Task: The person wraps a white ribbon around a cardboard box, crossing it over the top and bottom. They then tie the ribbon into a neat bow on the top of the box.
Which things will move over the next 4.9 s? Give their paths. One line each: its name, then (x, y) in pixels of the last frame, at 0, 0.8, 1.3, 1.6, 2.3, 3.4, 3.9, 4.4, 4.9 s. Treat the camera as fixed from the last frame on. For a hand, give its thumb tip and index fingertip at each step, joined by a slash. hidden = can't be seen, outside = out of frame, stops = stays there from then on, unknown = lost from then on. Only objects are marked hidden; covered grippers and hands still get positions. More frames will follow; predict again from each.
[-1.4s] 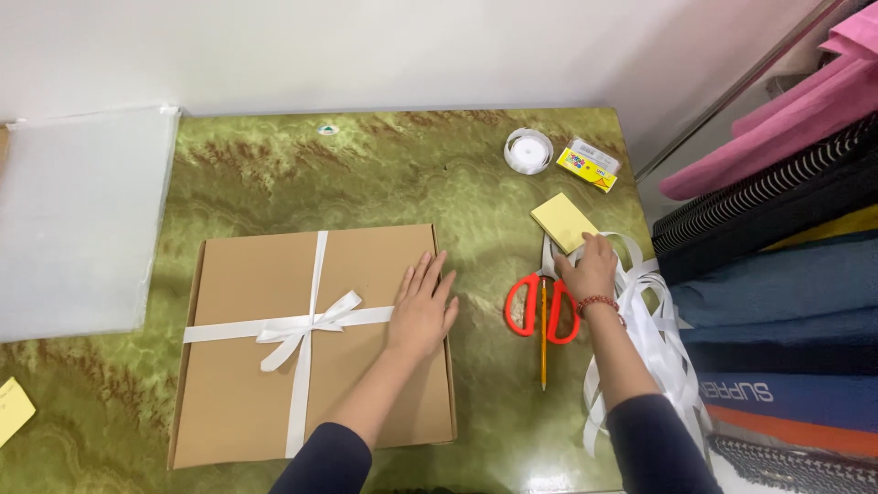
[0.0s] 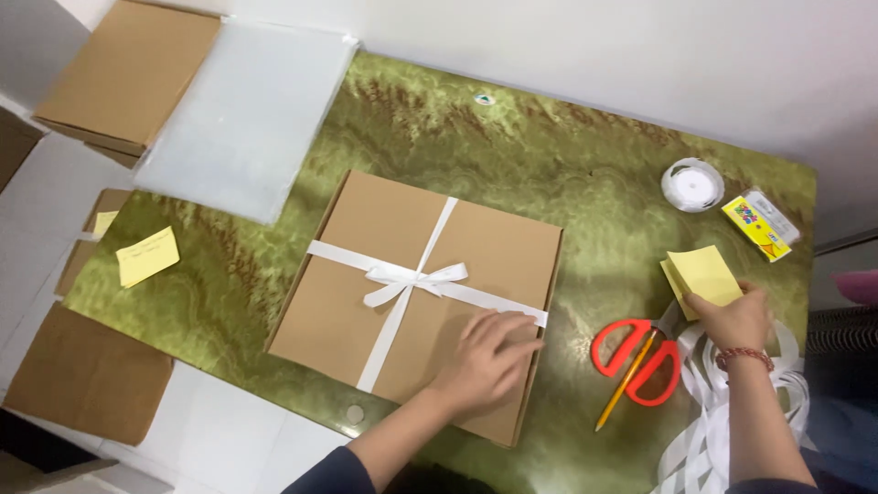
brown cardboard box with white bow: (418, 305) (425, 303) (429, 303) (422, 303) (420, 327) (424, 320) stops
white ribbon tied in a bow: (414, 280) (414, 280) (415, 283) (420, 288) (404, 305) (398, 297) (399, 300) (400, 303) (389, 301)
blank yellow sticky note pad: (702, 280) (582, 360) stops
left hand: (519, 357)/(540, 345) (311, 267)/(312, 246) (329, 212)/(326, 200) (339, 198)/(343, 191) (337, 204)/(351, 211) (397, 299)/(399, 282) (400, 309)/(398, 304) (399, 308)/(397, 307) (366, 294)/(364, 268)
right hand: (689, 297)/(739, 287) (562, 290)/(575, 262) (448, 218)/(462, 220) (439, 235)/(450, 235) (435, 207)/(442, 215) (420, 301)/(434, 305) (424, 314)/(433, 319) (433, 324)/(441, 328) (457, 311)/(471, 292)

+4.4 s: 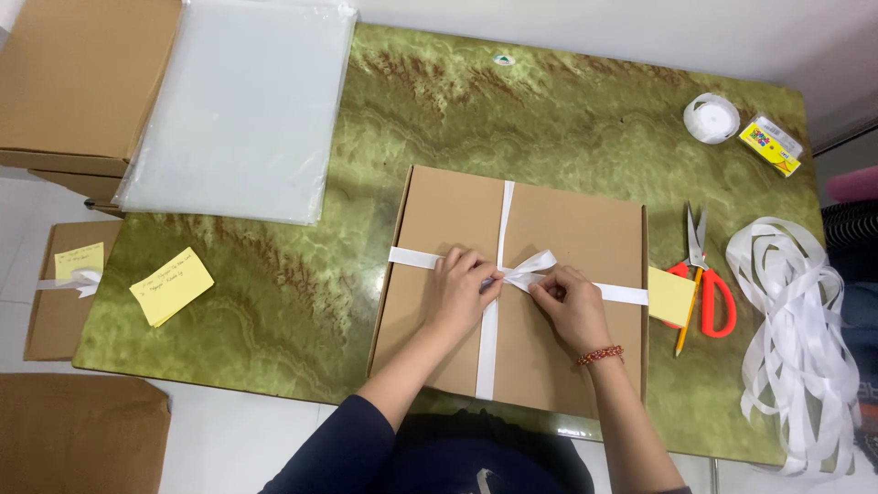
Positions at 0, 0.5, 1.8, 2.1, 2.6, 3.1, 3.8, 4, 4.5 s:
left hand: (497, 282)/(497, 281) (472, 273)/(463, 247) (484, 304)/(464, 298) (472, 311)/(461, 315) (459, 333)/(444, 333) (465, 279)/(457, 264) (476, 236)/(488, 217) (504, 247)/(502, 206) (522, 214)/(518, 182)
right hand: (531, 291)/(539, 293) (564, 271)/(570, 250) (498, 279)/(496, 270) (495, 279)/(495, 273) (497, 278)/(497, 273) (525, 282)/(537, 271) (680, 316)/(683, 312) (642, 302)/(669, 283) (649, 283)/(645, 272)

